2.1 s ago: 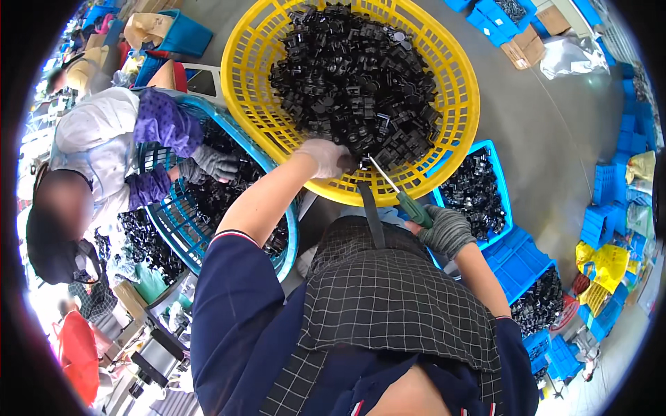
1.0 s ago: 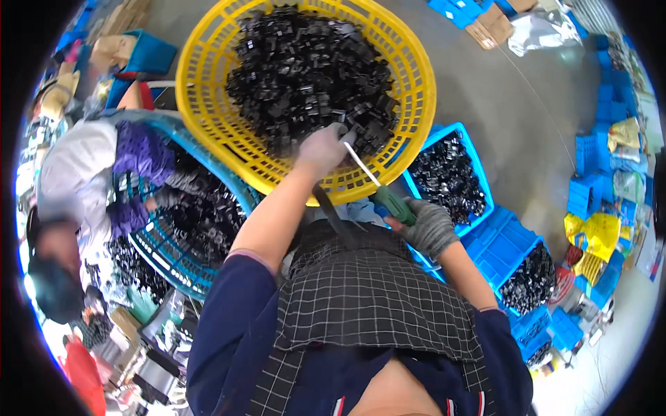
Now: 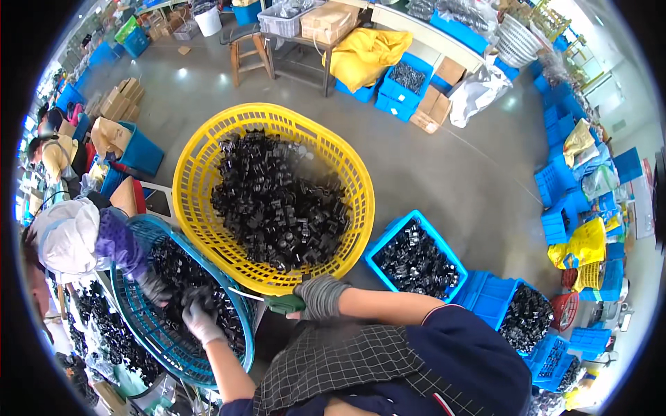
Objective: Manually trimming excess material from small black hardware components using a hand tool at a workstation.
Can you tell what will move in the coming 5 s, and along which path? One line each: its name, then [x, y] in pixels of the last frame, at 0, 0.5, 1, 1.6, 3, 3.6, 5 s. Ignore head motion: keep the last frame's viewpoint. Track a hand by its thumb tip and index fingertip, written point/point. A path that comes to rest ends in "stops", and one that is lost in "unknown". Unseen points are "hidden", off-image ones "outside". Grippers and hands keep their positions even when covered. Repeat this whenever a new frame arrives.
green-handled trimming tool: [270, 302] [346, 259] [339, 255] [320, 272] [291, 282] [287, 296] [273, 292]
left hand: [193, 300]/[192, 293] [311, 258]/[304, 244] [280, 240]/[280, 233] [268, 258]/[273, 251] [221, 257]/[225, 249] [219, 257]/[216, 250] [219, 266]/[225, 261]
right hand: [292, 318]/[308, 297] [351, 286]/[365, 277] [345, 281]/[360, 273] [334, 299]/[348, 282] [309, 303]/[321, 279] [309, 316]/[325, 297] [292, 310]/[306, 290]

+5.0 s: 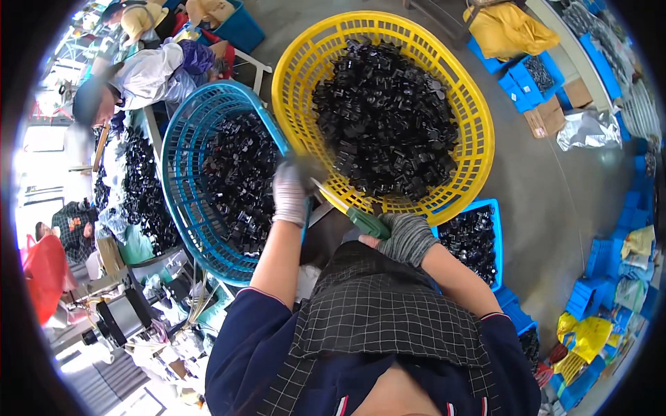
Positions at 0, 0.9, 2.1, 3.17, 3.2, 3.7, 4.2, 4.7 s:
green-handled trimming tool: [352, 212] [384, 164] [395, 176] [364, 197] [366, 197] [387, 187] [353, 221] [408, 204]
small black hardware component: hidden hidden hidden hidden hidden [362, 146] [254, 178] hidden
left hand: [303, 160]/[310, 158] [344, 118]/[342, 106] [357, 56]/[351, 48] [289, 151]/[279, 131] [307, 148]/[299, 128] [355, 160]/[357, 141] [268, 185]/[255, 172] [368, 161]/[367, 153]
right hand: [364, 241]/[384, 226] [383, 190]/[401, 190] [392, 199]/[406, 195] [371, 225]/[389, 211] [374, 225]/[392, 211] [390, 217]/[411, 211] [367, 249]/[385, 230] [409, 235]/[423, 228]

